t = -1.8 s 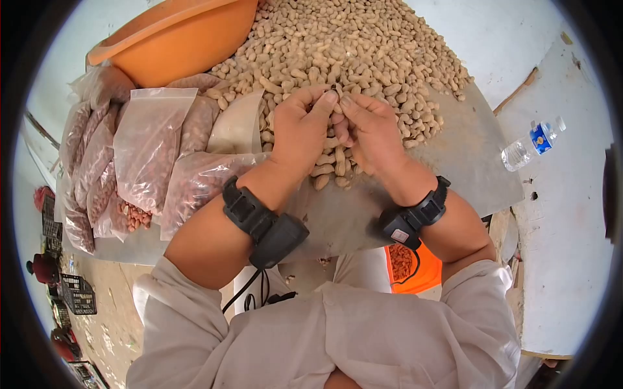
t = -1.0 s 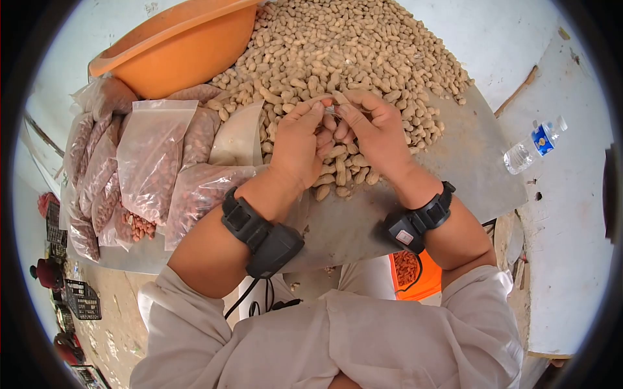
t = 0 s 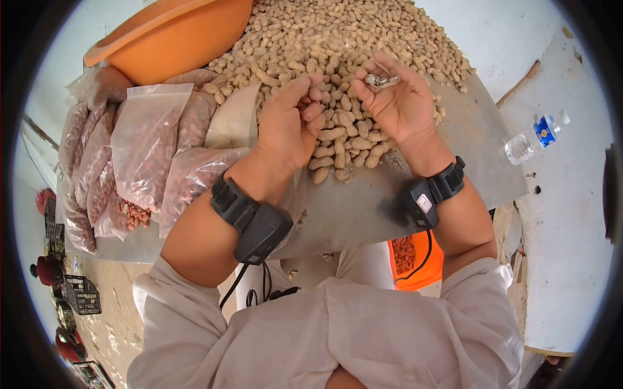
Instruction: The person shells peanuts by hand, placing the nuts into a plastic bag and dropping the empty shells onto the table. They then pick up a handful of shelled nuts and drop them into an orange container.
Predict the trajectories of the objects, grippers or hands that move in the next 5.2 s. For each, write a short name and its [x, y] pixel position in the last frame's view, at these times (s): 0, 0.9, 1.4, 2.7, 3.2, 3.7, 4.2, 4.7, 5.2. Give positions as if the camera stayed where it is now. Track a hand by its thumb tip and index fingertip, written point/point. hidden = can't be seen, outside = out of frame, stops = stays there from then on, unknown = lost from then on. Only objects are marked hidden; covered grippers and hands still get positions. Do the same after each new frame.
handful of red peanut kernels: [305, 102] [314, 102] [320, 102] hidden [321, 113] [315, 111] [309, 108] [313, 107] [313, 102]
handful of empty peanut shells: [382, 81] [373, 95] [376, 89] [380, 85] [364, 98] [369, 88] [373, 93] [349, 114] [368, 91]
peanut pod: hidden [346, 101] [343, 86] [342, 82] [330, 91] [339, 91] hidden hidden hidden
left hand: [305, 80]/[318, 78] [323, 86]/[330, 83] [343, 103]/[338, 94] [333, 89]/[337, 87] [321, 93]/[326, 100] [335, 95]/[343, 98] [312, 80]/[322, 85] [315, 83]/[321, 81] [337, 92]/[336, 84]
right hand: [395, 61]/[378, 57] [351, 100]/[344, 90] [353, 86]/[345, 76] [363, 75]/[353, 79] [339, 93]/[335, 89] [345, 89]/[342, 87] [365, 78]/[359, 78] [348, 123]/[350, 113] [345, 96]/[347, 94]

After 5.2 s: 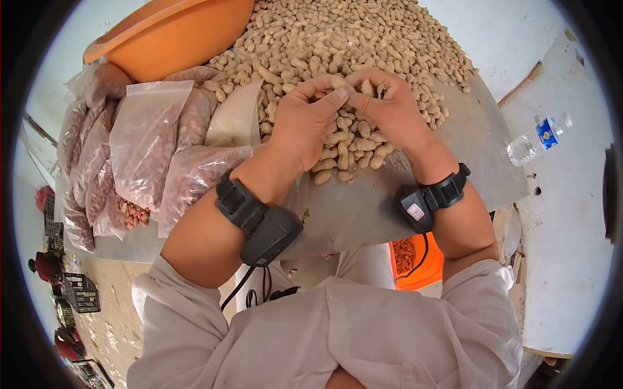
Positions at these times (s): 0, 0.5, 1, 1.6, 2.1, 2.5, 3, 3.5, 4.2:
handful of red peanut kernels: [317, 100] [318, 94] [318, 95] [322, 101] [325, 106] [327, 114] [334, 115] [309, 102] [310, 101]
handful of empty peanut shells: [373, 89] [373, 91] [368, 100] [376, 87] [369, 94] [368, 100] [371, 93] [377, 97] [354, 132]
left hand: [342, 91]/[340, 82] [345, 89]/[348, 92] [340, 90]/[343, 93] [333, 81]/[343, 78] [325, 87]/[333, 94] [324, 89]/[325, 105] [336, 93]/[340, 106] [308, 75]/[325, 78] [311, 77]/[321, 78]
right hand: [349, 95]/[351, 93] [349, 98]/[341, 95] [345, 102]/[343, 98] [357, 84]/[351, 96] [349, 91]/[349, 81] [346, 99]/[345, 85] [351, 106]/[337, 93] [378, 88]/[357, 65] [344, 144]/[345, 131]

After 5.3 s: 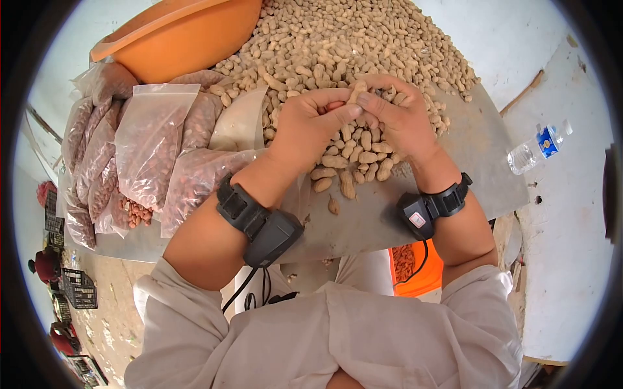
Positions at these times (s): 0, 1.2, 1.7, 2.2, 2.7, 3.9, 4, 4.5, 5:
handful of empty peanut shells: [391, 95] [382, 100] [384, 95] [385, 98] [383, 105] [376, 105] [376, 105] [376, 106] [367, 109]
peanut pod: [356, 93] [350, 92] [351, 88] [353, 88] [354, 95] [342, 96] stops
left hand: [355, 108]/[358, 101] [347, 101]/[352, 105] [343, 99]/[351, 103] [349, 98]/[356, 106] [348, 95]/[349, 112] [326, 86]/[335, 100] [331, 87]/[338, 102] [338, 92]/[340, 108] [333, 88]/[338, 106]
right hand: [363, 96]/[358, 89] [359, 93]/[353, 88] [360, 93]/[351, 86] [356, 96]/[350, 88] [354, 104]/[346, 94] [349, 107]/[347, 94] [348, 108]/[348, 96] [348, 110]/[350, 100] [345, 106]/[346, 91]

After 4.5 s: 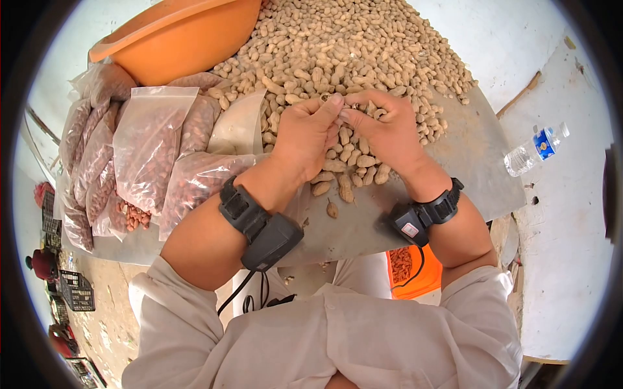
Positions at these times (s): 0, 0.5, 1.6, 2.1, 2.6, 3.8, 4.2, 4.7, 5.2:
handful of empty peanut shells: [375, 111] [366, 113] [372, 112] [369, 120] [375, 103] [376, 110] [372, 110] [370, 109] [366, 122]
left hand: [337, 96]/[339, 112] [332, 93]/[336, 110] [324, 100]/[331, 109] [325, 104]/[321, 118] [327, 100]/[332, 110] [333, 95]/[335, 106] [341, 100]/[346, 110] [330, 93]/[329, 106] [331, 94]/[334, 105]
right hand: [347, 114]/[349, 105] [343, 110]/[345, 95] [349, 112]/[348, 97] [351, 119]/[339, 101] [353, 108]/[345, 95] [346, 112]/[348, 108] [353, 100]/[356, 96] [343, 109]/[341, 95] [347, 111]/[345, 105]

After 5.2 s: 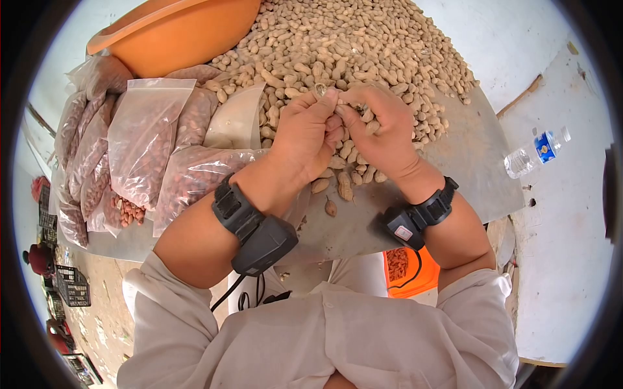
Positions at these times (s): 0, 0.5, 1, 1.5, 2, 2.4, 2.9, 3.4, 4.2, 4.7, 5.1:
handful of red peanut kernels: hidden hidden [328, 119] [330, 127] [334, 120] [338, 114] [317, 107] [320, 110] [318, 114] [315, 105] [313, 98]
handful of empty peanut shells: [369, 119] [375, 114] [371, 120] [370, 124] [368, 120] [375, 127] [460, 140] [452, 261] hidden hidden hidden
left hand: [333, 88]/[336, 100] [325, 87]/[335, 96] [325, 95]/[333, 107] [333, 100]/[337, 109] [357, 100]/[355, 111] [362, 118]/[363, 89] [311, 76]/[338, 83] [319, 79]/[339, 86] [323, 82]/[336, 85] [332, 84]/[338, 77] [341, 92]/[349, 93]
right hand: [349, 106]/[347, 100] [350, 103]/[351, 91] [350, 113]/[336, 98] [359, 122]/[336, 102] [360, 90]/[353, 91] [358, 98]/[353, 94] [463, 130]/[452, 133] [448, 267]/[451, 259] [388, 165]/[369, 152] [352, 82]/[350, 75] [346, 98]/[340, 102]

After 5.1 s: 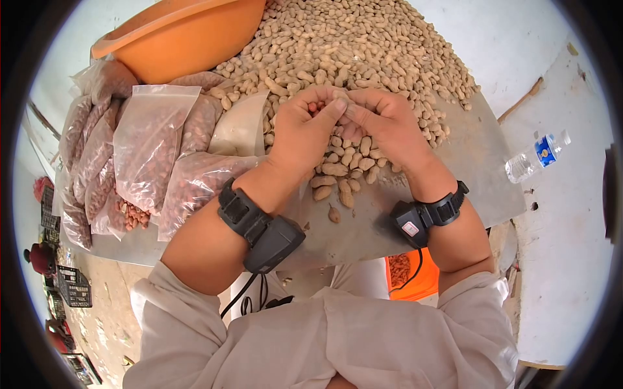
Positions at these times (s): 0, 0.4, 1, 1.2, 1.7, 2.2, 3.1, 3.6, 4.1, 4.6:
handful of red peanut kernels: [316, 107] [323, 114] [334, 125] [330, 124] [321, 122] [313, 120] [315, 112] [322, 115] [324, 115] [317, 109]
peanut pod: [341, 96] [340, 96] [357, 89] [359, 90] [360, 107] [354, 173] stops
peanut pod: hidden hidden hidden hidden hidden hidden [359, 107] [357, 101] [354, 98] [348, 91]
left hand: [344, 101]/[351, 102] [334, 100]/[344, 104] [350, 116]/[358, 99] [350, 118]/[360, 101] [339, 101]/[350, 95] [313, 87]/[332, 96] [346, 104]/[350, 100] [356, 114]/[352, 106] [351, 114]/[351, 112] [346, 100]/[352, 98]
right hand: [349, 107]/[342, 111] [346, 106]/[342, 117] [364, 95]/[355, 101] [364, 98]/[358, 104] [361, 97]/[350, 102] [378, 148]/[382, 143] [364, 110]/[359, 110] [363, 102]/[353, 97] [358, 99]/[355, 104] [367, 90]/[355, 95]

